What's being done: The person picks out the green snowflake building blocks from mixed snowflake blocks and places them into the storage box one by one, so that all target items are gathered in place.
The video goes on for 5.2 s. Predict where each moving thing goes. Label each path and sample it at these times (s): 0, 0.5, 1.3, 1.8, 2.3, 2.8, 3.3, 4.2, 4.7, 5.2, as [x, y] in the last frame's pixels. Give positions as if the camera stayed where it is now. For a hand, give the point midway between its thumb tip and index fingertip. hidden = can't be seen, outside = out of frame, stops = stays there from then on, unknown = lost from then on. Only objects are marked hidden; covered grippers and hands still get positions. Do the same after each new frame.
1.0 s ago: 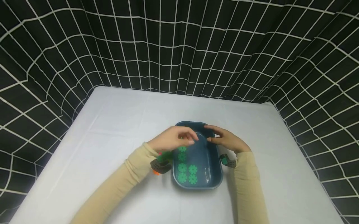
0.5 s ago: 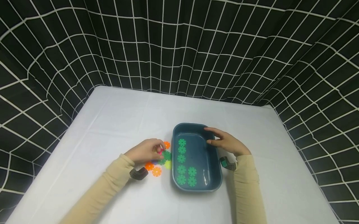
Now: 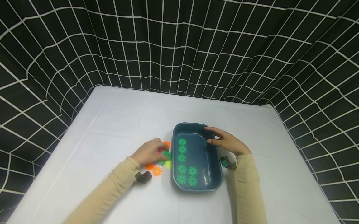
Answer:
green snowflake block: [167, 155] [166, 154] [182, 131] [197, 149] [191, 157] [190, 161] stops
green snowflake block: [161, 162] [161, 162] [161, 162] hidden hidden hidden hidden [161, 161] [163, 157] [180, 138]
left hand: [171, 156] [169, 153] [184, 130] [198, 147] [196, 154] [195, 156] [200, 156] [166, 159] [166, 157] [183, 136]

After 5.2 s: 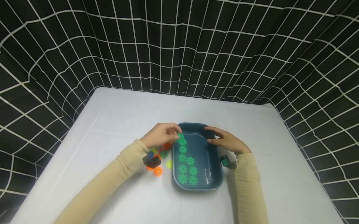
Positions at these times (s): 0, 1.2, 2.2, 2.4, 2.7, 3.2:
green snowflake block: [180, 138] [192, 152] stops
green snowflake block: [164, 154] hidden [163, 153] [163, 153] [166, 144] [185, 130]
left hand: [183, 136] [197, 150] [169, 154] [169, 154] [170, 144] [190, 129]

